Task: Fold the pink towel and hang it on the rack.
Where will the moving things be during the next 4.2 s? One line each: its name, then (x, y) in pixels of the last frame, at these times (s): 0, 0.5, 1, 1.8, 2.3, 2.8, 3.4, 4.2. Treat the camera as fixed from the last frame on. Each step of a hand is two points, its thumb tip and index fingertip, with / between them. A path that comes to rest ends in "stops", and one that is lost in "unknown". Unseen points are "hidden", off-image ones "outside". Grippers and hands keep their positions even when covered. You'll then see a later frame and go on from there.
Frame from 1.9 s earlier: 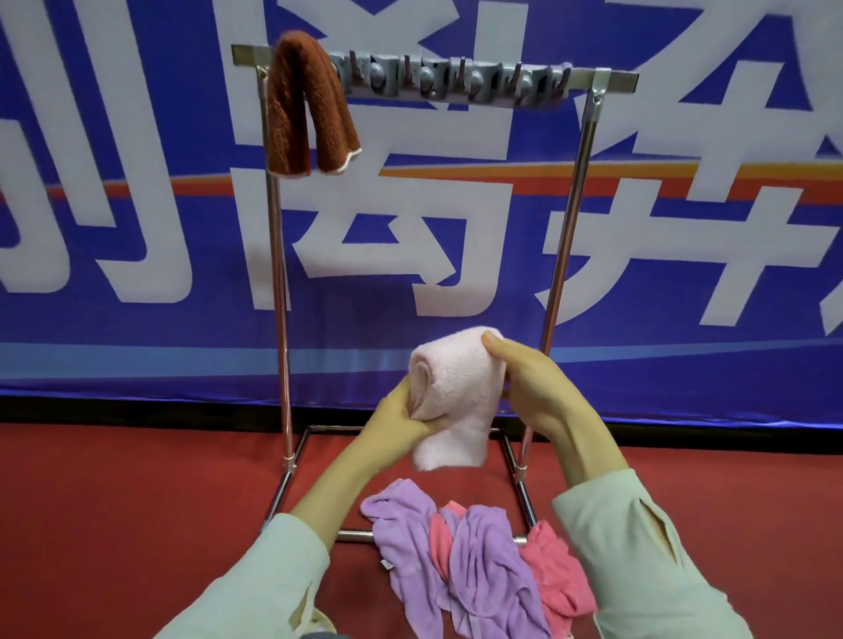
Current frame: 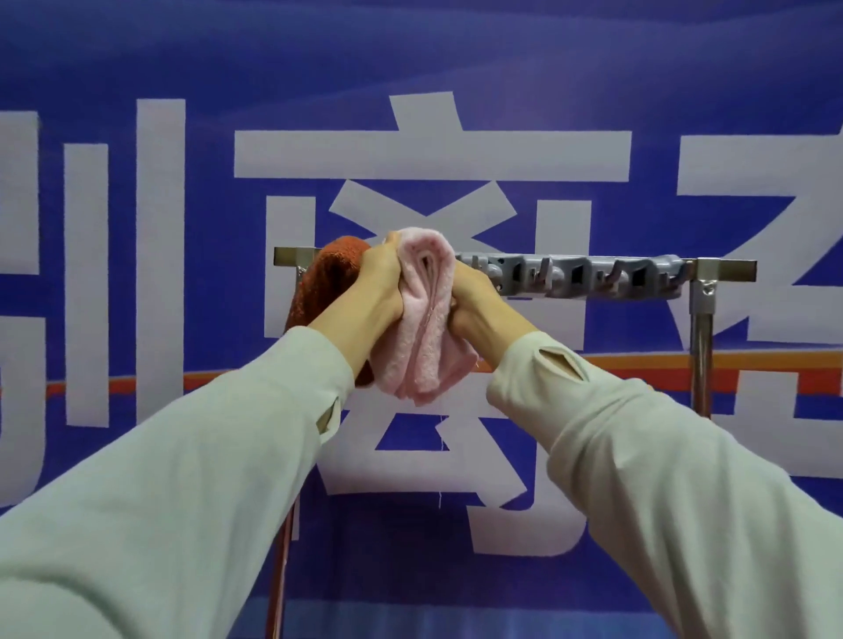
light pink towel: (423, 314) (419, 319) (416, 325) (405, 326) (408, 326) (416, 310) (436, 356) (460, 360)

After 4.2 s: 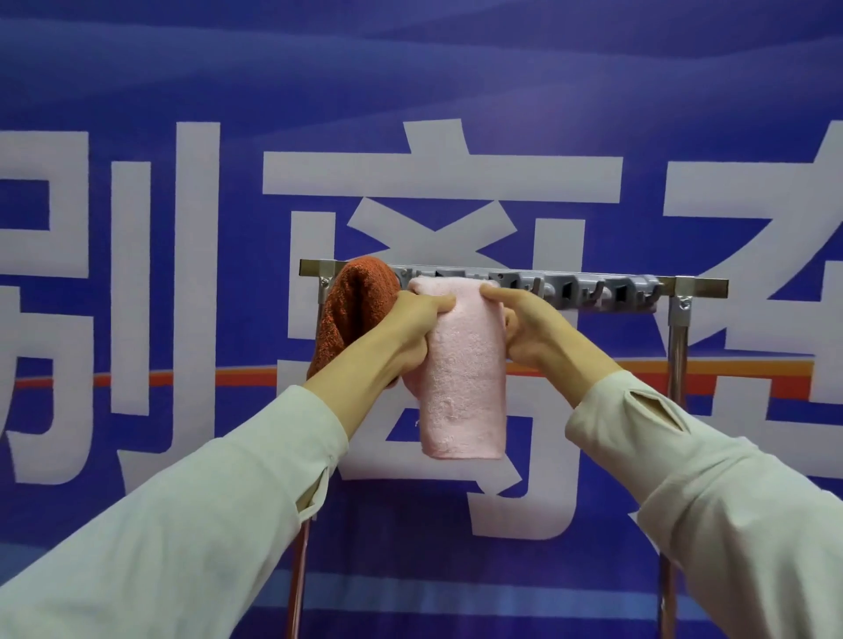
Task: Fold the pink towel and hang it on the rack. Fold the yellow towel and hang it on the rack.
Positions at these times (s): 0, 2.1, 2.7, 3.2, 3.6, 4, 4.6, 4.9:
light pink towel: (461, 365) (427, 332) (419, 329) (412, 323) (414, 326) (424, 332) stops
left hand: (455, 301)/(442, 300) (400, 287)/(420, 301) (415, 346)/(411, 315) (412, 370)/(405, 338) (361, 334)/(364, 319) (340, 328)/(338, 324) (345, 371)/(355, 339) (343, 388)/(355, 352)
right hand: (473, 293)/(464, 307) (426, 283)/(425, 310) (415, 319)/(414, 307) (405, 330)/(411, 318) (412, 326)/(429, 299) (366, 358)/(389, 339) (367, 349)/(365, 362) (375, 409)/(364, 373)

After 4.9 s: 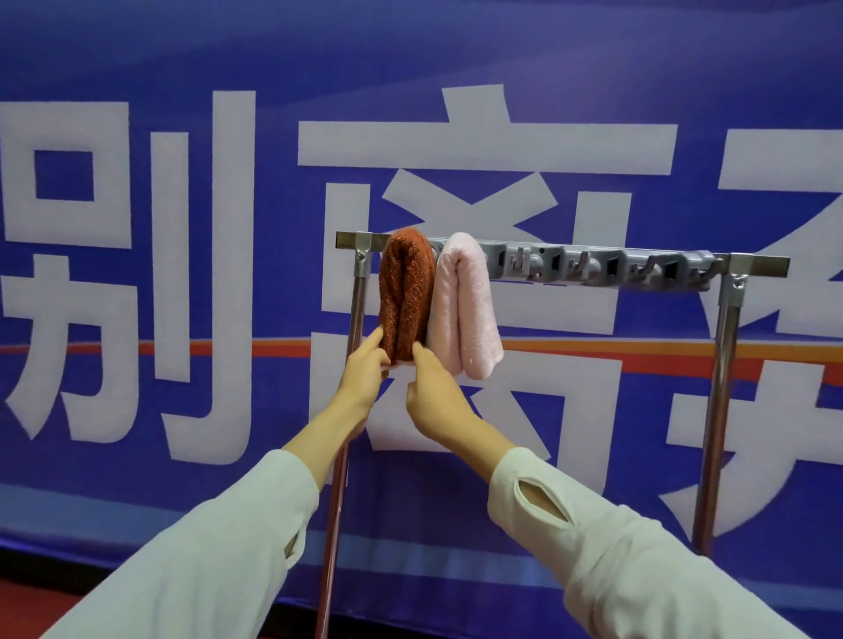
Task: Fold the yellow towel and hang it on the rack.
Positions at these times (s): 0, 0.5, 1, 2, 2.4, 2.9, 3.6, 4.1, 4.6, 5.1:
brown towel: (406, 294) (395, 319) stops
left hand: (384, 358)/(395, 324) (450, 513)/(463, 486) outside outside outside outside outside outside outside outside
right hand: (416, 380)/(404, 344) (506, 532)/(502, 497) outside outside outside (605, 627)/outside outside outside outside outside

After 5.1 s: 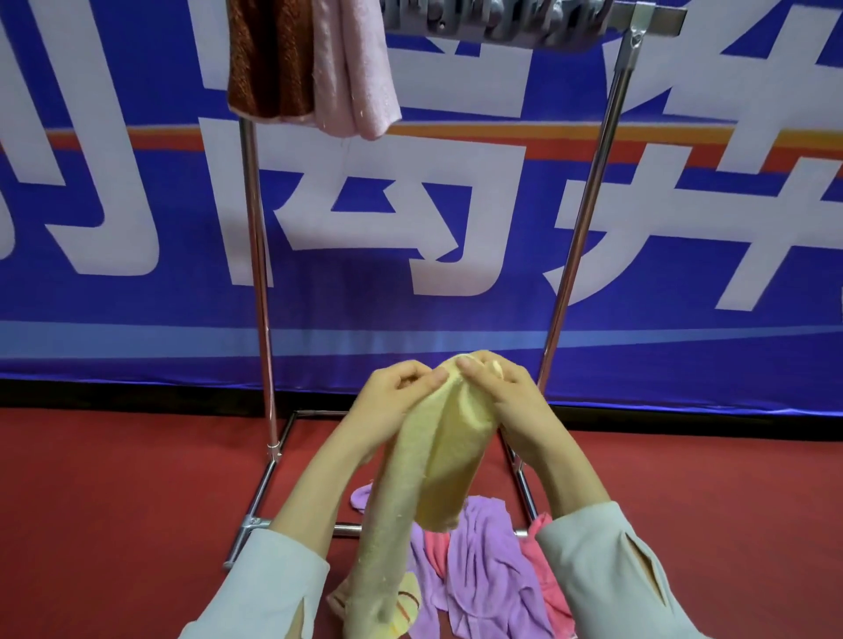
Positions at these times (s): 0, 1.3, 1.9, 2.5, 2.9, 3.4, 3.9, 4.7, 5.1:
yellow towel: (424, 474) (442, 476) (437, 478) (432, 471) (438, 471) (451, 476) (465, 470) (427, 505) (453, 483)
left hand: (445, 371)/(443, 388) (448, 369)/(446, 379) (434, 356)/(441, 362) (436, 368)/(436, 377) (440, 387)/(432, 399) (451, 377)/(450, 372) (467, 379)/(465, 400) (441, 393)/(448, 386) (433, 364)/(448, 365)
right hand: (457, 358)/(449, 374) (453, 361)/(457, 380) (436, 382)/(447, 371) (463, 363)/(480, 364) (492, 347)/(492, 355) (434, 392)/(439, 390) (495, 355)/(487, 365) (440, 382)/(444, 373) (439, 383)/(439, 378)

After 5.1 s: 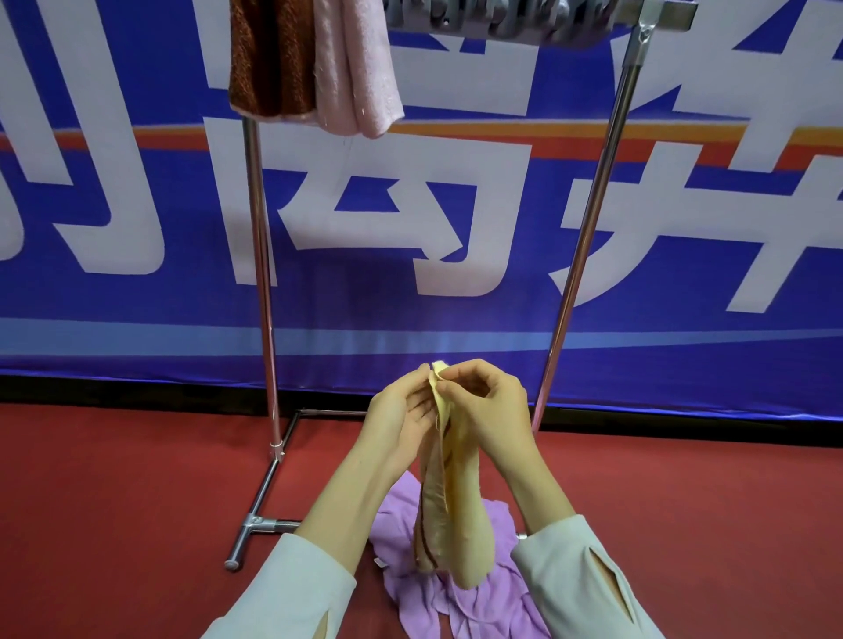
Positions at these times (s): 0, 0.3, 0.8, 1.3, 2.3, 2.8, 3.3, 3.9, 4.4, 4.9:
yellow towel: (452, 487) (422, 503) (403, 492) (399, 481) (408, 468) (422, 463) (409, 485) (407, 497) stops
left hand: (433, 366)/(449, 367) (435, 371)/(447, 372) (419, 353)/(420, 344) (404, 334)/(398, 326) (321, 365)/(310, 370) (310, 384)/(341, 375) (332, 372)/(327, 362) (316, 382)/(315, 369) stops
right hand: (439, 385)/(439, 380) (433, 396)/(430, 389) (425, 401)/(447, 412) (421, 460)/(421, 464) (560, 432)/(549, 415) (548, 418)/(550, 413) (514, 425)/(517, 415) (515, 447)/(518, 435) (515, 431)/(507, 425) (520, 419)/(502, 417)

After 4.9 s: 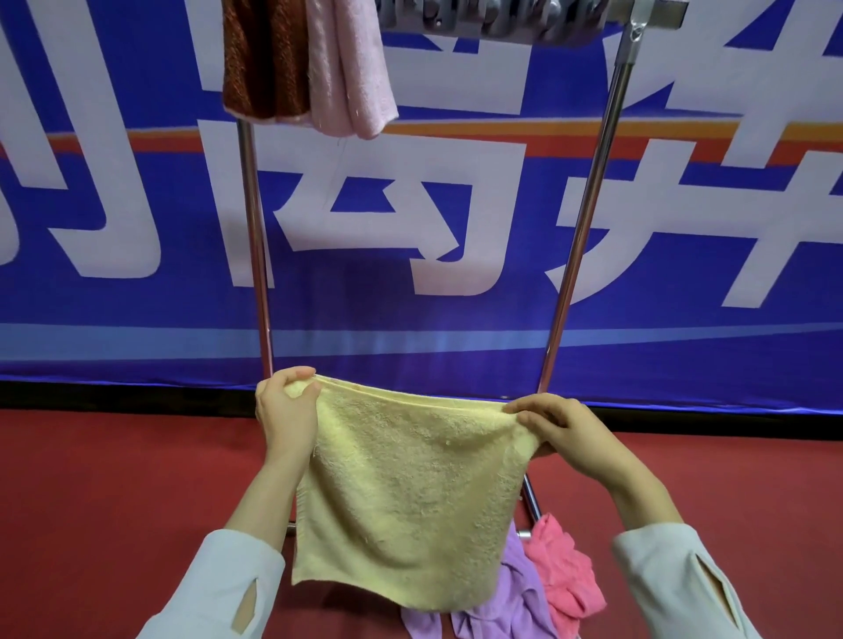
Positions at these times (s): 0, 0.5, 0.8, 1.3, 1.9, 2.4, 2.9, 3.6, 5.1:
yellow towel: (408, 491) (411, 494) (428, 474) (442, 503) (439, 494) (432, 510) (399, 467) (458, 484) (439, 511)
left hand: (315, 381)/(314, 368) (312, 380)/(315, 371) (313, 378)/(315, 372) (417, 381)/(394, 381) (445, 387)/(434, 385) (455, 410)/(434, 379) (402, 373)/(385, 357) (390, 380)/(411, 373) (446, 404)/(434, 397)
right hand: (518, 417)/(500, 415) (518, 409)/(541, 427) (541, 388)/(569, 402) (494, 400)/(487, 399) (450, 398)/(460, 399) (451, 396)/(468, 398) (459, 431)/(494, 433) (502, 370)/(509, 369) (439, 396)/(457, 389)

